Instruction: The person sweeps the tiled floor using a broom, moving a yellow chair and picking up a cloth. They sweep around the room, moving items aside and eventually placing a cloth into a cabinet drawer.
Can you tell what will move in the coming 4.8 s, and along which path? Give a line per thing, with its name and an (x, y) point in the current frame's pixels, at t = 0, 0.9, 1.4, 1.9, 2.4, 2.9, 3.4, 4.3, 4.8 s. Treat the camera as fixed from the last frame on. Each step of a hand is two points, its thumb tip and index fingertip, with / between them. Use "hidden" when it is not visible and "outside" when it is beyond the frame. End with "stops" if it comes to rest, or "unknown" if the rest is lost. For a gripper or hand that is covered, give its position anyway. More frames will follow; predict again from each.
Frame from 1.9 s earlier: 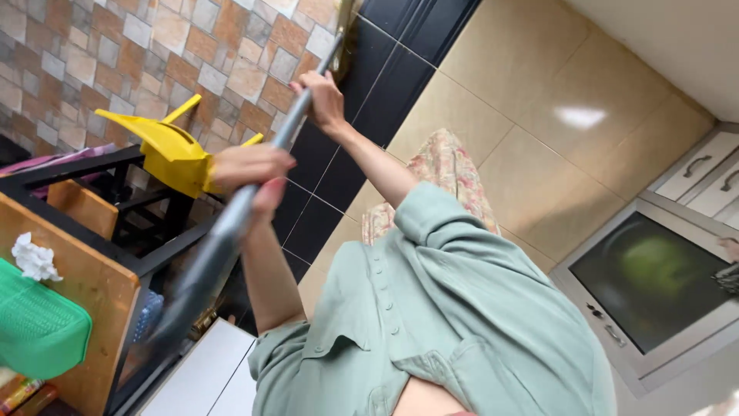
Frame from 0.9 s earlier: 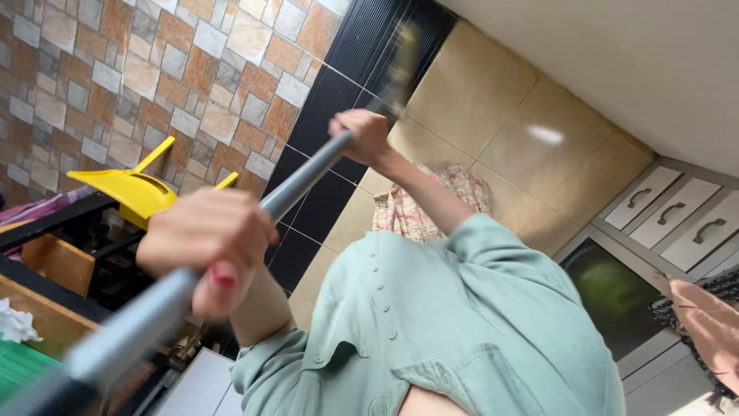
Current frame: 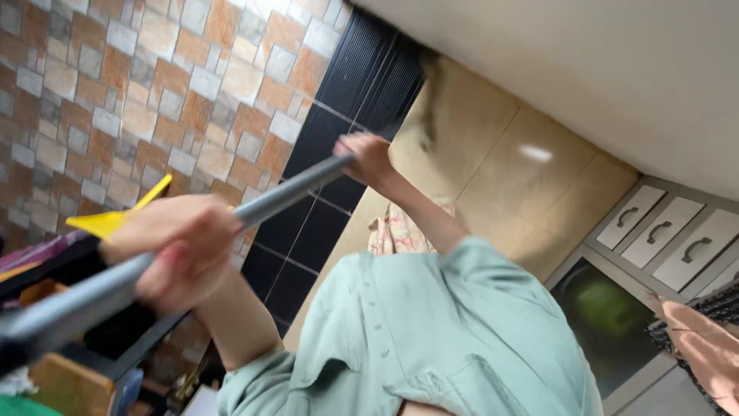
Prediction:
broom with grey handle: (318, 176) (276, 177) (243, 133) (281, 209) (206, 283) (282, 311) (236, 412) outside (199, 362)
left hand: (195, 235)/(212, 256) (127, 239)/(154, 253) (217, 181)/(218, 186) (214, 179)/(228, 199) outside/(144, 410) (247, 393)/(256, 395) outside outside outside
right hand: (343, 151)/(350, 154) (304, 147)/(311, 151) (246, 94)/(257, 101) (290, 222)/(299, 217) (235, 241)/(232, 237) (303, 259)/(297, 257) (270, 350)/(269, 348) outside (220, 297)/(217, 296)

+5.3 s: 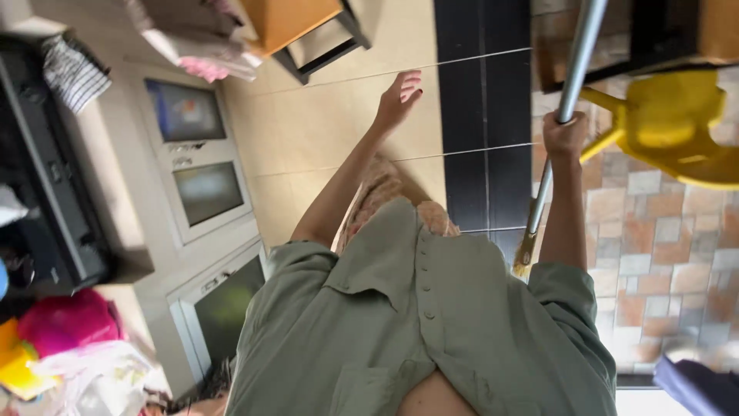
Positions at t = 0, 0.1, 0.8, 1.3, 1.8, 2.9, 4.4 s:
broom with grey handle: (568, 104) (541, 88) (417, 30) (442, 31) (525, 13) (623, 78) (655, 319)
wooden chair draped with clothes: (268, 29) (268, 29) outside outside outside outside outside
left hand: (422, 92)/(418, 73) (377, 72)/(372, 56) (172, 9)/outside outside outside outside (657, 164)/(647, 174)
right hand: (552, 116)/(564, 121) (527, 96)/(544, 98) (431, 65)/(438, 70) (451, 55)/(455, 60) (524, 40)/(528, 47) (608, 110)/(606, 111) (663, 317)/(654, 323)

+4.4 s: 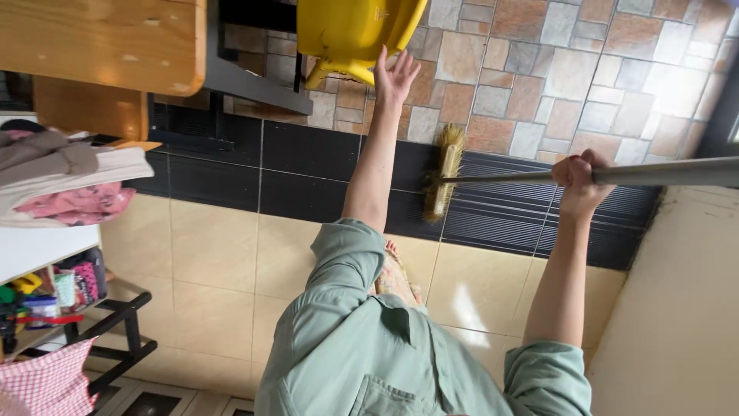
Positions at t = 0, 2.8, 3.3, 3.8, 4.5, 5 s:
broom with grey handle: (577, 176) hidden hidden (403, 136) (334, 186) (213, 315)
small yellow plastic chair: (352, 32) (371, 146) (337, 171) (260, 212) (230, 202) (230, 202)
left hand: (382, 52)/(399, 54) (345, 182)/(344, 170) (298, 218)/(300, 204) (218, 264)/(215, 251) (163, 260)/(123, 211) outside

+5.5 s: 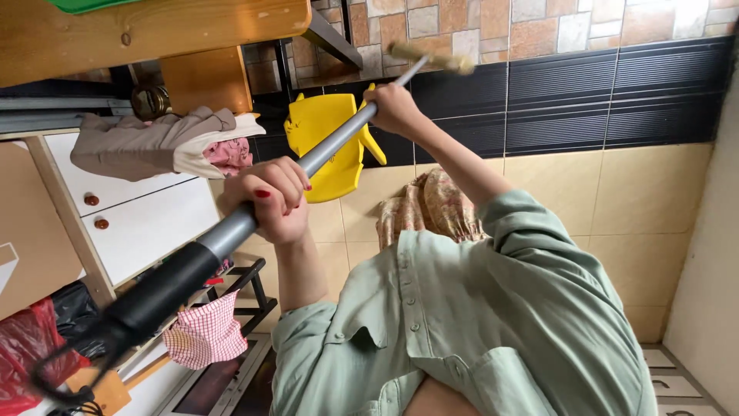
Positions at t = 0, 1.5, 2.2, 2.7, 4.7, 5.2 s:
broom with grey handle: (341, 136) outside outside outside outside outside
left hand: (266, 182)/(271, 191) outside outside outside unknown
right hand: (370, 112)/(371, 109) outside outside (615, 36)/(620, 34) outside outside

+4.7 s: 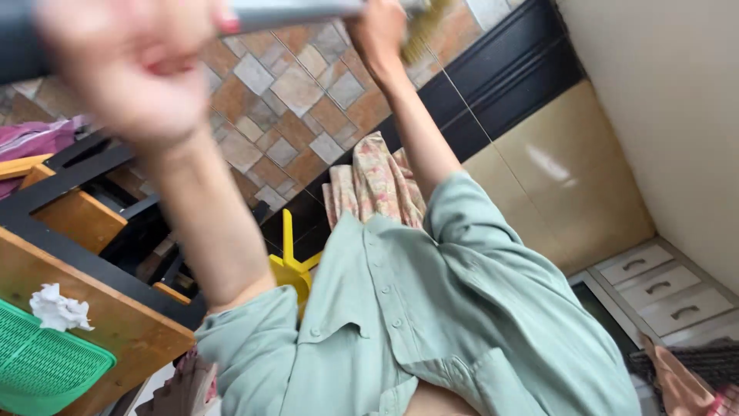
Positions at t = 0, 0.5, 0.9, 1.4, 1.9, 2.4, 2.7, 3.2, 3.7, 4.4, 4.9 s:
broom with grey handle: (312, 9) (517, 57) outside (464, 65) (199, 4) (289, 235) (266, 217) (229, 407) (242, 321) (186, 336) (171, 340)
left hand: (174, 37)/(182, 75) outside/(492, 13) outside outside/(424, 27) outside (190, 373)/(190, 361) (202, 395)/(220, 375) outside outside outside outside
right hand: (365, 28)/(371, 19) (515, 75)/(521, 73) unknown

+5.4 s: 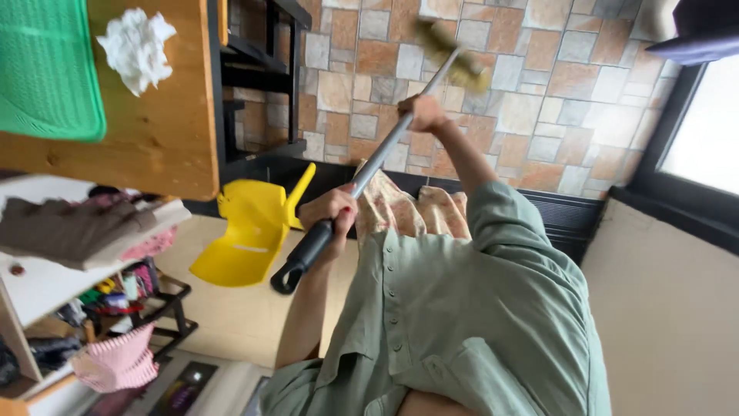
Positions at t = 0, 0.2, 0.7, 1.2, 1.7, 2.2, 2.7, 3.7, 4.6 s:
broom with grey handle: (387, 144) (327, 118) (326, 74) (419, 82) outside (569, 20) outside outside outside
left hand: (341, 207)/(337, 215) (221, 187)/(229, 193) (234, 79)/(227, 91) outside outside outside unknown
right hand: (400, 125)/(401, 120) (367, 98)/(367, 90) (358, 74)/(363, 68) (426, 129)/(432, 132) outside (509, 84)/(510, 82) outside outside outside

